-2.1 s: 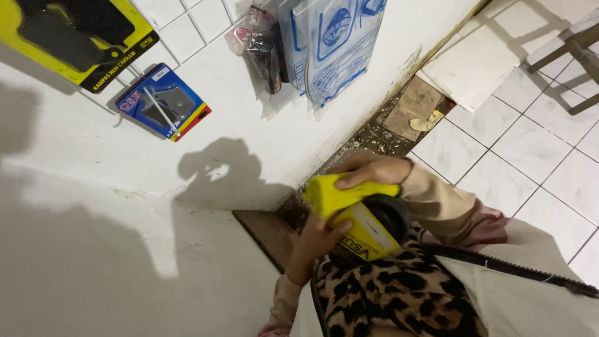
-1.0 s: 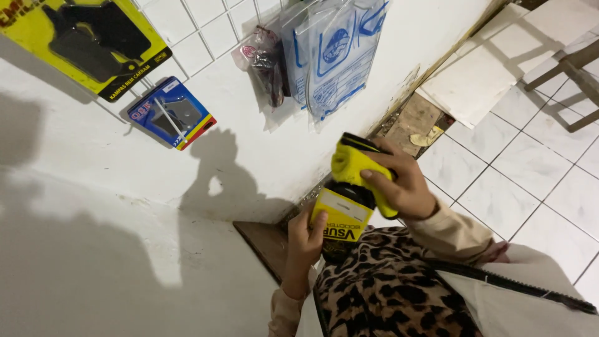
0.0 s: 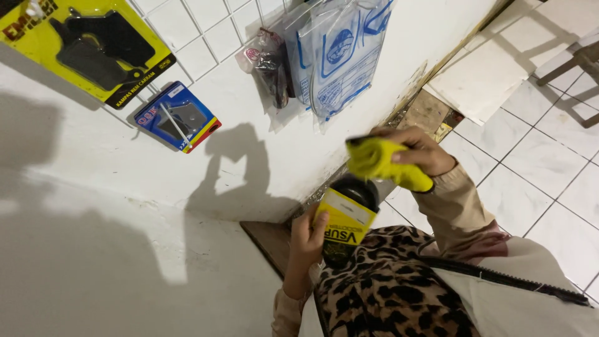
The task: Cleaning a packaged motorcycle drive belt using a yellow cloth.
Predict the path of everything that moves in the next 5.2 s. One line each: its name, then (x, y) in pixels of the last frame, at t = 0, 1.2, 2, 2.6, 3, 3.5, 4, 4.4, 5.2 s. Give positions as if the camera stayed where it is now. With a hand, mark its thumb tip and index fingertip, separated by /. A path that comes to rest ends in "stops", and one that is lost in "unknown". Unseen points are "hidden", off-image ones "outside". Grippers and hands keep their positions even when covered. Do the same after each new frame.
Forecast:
drive belt in yellow and black sleeve: (346, 218) (334, 213) (364, 233) (346, 231) (367, 248) (349, 234) (343, 229) (337, 219) (343, 216)
yellow cloth with black edge: (384, 162) (360, 167) (343, 186) (360, 181) (327, 204) (350, 172) (345, 171) (350, 169) (372, 147)
left hand: (328, 216)/(333, 208) (313, 208)/(322, 202) (345, 219)/(352, 226) (328, 216)/(337, 225) (347, 230)/(356, 226) (333, 220)/(339, 234) (324, 216)/(337, 221) (313, 208)/(332, 216) (322, 210)/(335, 206)
right hand: (387, 162)/(369, 160) (361, 179)/(355, 160) (349, 181)/(336, 182) (358, 177)/(343, 175) (337, 202)/(328, 200) (356, 171)/(346, 162) (348, 168)/(336, 160) (353, 177)/(339, 162) (375, 147)/(370, 134)

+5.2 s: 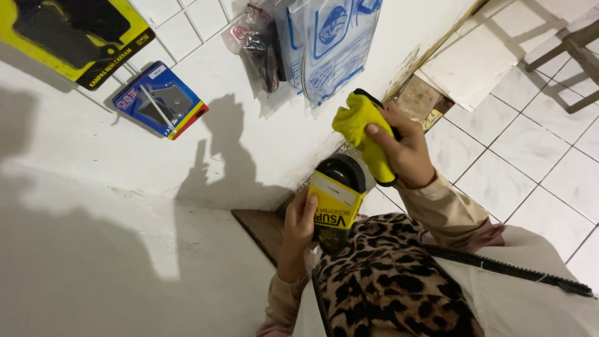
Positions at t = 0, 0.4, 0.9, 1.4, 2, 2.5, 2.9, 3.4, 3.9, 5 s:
drive belt in yellow and black sleeve: (335, 201) (323, 192) (326, 188) (325, 187) (321, 184) (312, 184) (316, 183) (315, 189) (297, 184) (314, 189)
yellow cloth with black edge: (365, 131) (366, 147) (364, 148) (366, 149) (357, 153) (336, 155) (341, 151) (340, 160) (329, 183) (344, 168)
left hand: (314, 195)/(327, 192) (301, 196)/(312, 188) (304, 194)/(316, 183) (302, 195)/(313, 183) (301, 192)/(313, 183) (293, 197)/(301, 184) (300, 194)/(304, 181) (300, 195)/(301, 183) (289, 197)/(286, 183) (298, 193)/(300, 175)
right hand: (368, 131)/(364, 117) (365, 150)/(368, 124) (363, 155)/(367, 129) (364, 155)/(368, 128) (352, 165)/(366, 146) (338, 181)/(336, 159) (340, 184)/(336, 158) (338, 196)/(334, 164) (338, 212)/(330, 183) (347, 201)/(339, 167)

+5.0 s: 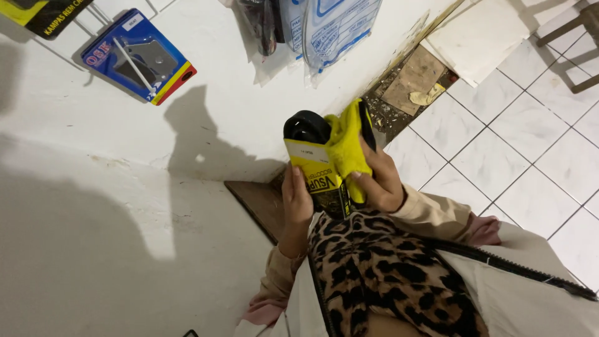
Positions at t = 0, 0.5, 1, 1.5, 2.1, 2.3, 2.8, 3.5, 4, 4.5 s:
drive belt in yellow and black sleeve: (316, 166) (289, 158) (313, 163) (332, 169) (345, 176) (345, 176) (342, 174) (316, 175) (314, 172) (314, 153)
yellow cloth with black edge: (351, 145) (311, 207) (317, 152) (380, 91) (351, 106) (346, 109) (350, 103) (334, 135) (314, 150) (305, 170)
left hand: (299, 169)/(302, 151) (283, 165)/(301, 147) (286, 175)/(314, 161) (296, 170)/(328, 160) (328, 176)/(345, 186) (328, 171)/(345, 185) (318, 171)/(343, 177) (291, 169)/(321, 159) (289, 173)/(322, 157) (288, 166)/(317, 156)
right hand: (351, 180)/(346, 144) (324, 229)/(306, 211) (319, 178)/(312, 150) (370, 124)/(372, 91) (355, 139)/(348, 119) (354, 135)/(345, 124) (349, 136)/(344, 109) (330, 168)/(325, 148) (316, 176)/(306, 160) (319, 194)/(299, 188)

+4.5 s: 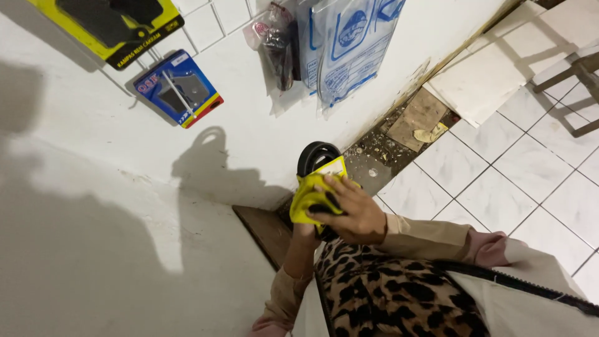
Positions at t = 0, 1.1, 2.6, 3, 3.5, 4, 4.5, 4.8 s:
drive belt in yellow and black sleeve: (323, 183) (326, 191) (336, 199) (337, 202) (332, 184) (328, 184) (328, 198) (325, 191)
yellow cloth with black edge: (315, 198) (325, 188) (341, 160) (341, 164) (320, 204) (326, 197) (333, 179) (332, 192)
left hand: (298, 195)/(325, 186) (296, 190)/(326, 181) (304, 194)/(323, 184) (308, 199)/(319, 187) (308, 201)/(327, 187) (301, 203)/(319, 191) (328, 216)/(324, 195) (324, 213)/(324, 198)
right hand: (328, 221)/(309, 215) (325, 207)/(321, 195) (331, 178)/(328, 171) (335, 179)/(338, 162) (320, 216)/(317, 216) (330, 220)/(332, 220) (334, 209)/(326, 189) (337, 215)/(330, 203)

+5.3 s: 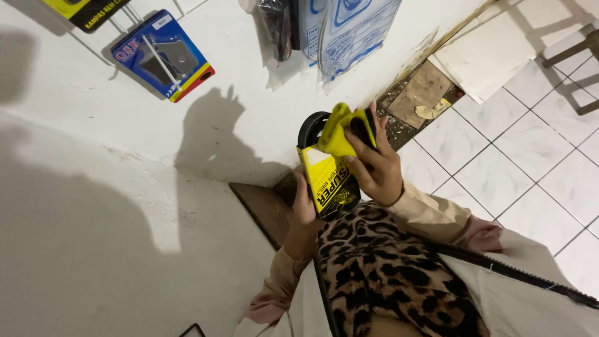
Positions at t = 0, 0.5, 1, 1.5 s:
drive belt in yellow and black sleeve: (327, 169) (314, 166) (302, 159) (296, 160)
yellow cloth with black edge: (346, 131) (337, 145) (327, 189) (321, 194)
left hand: (294, 176)/(319, 160) (289, 174)/(312, 161) (277, 171)/(295, 160) (282, 181)/(302, 166)
right hand: (340, 165)/(338, 144) (338, 173)/(332, 154) (329, 199)/(321, 192) (329, 205)/(324, 200)

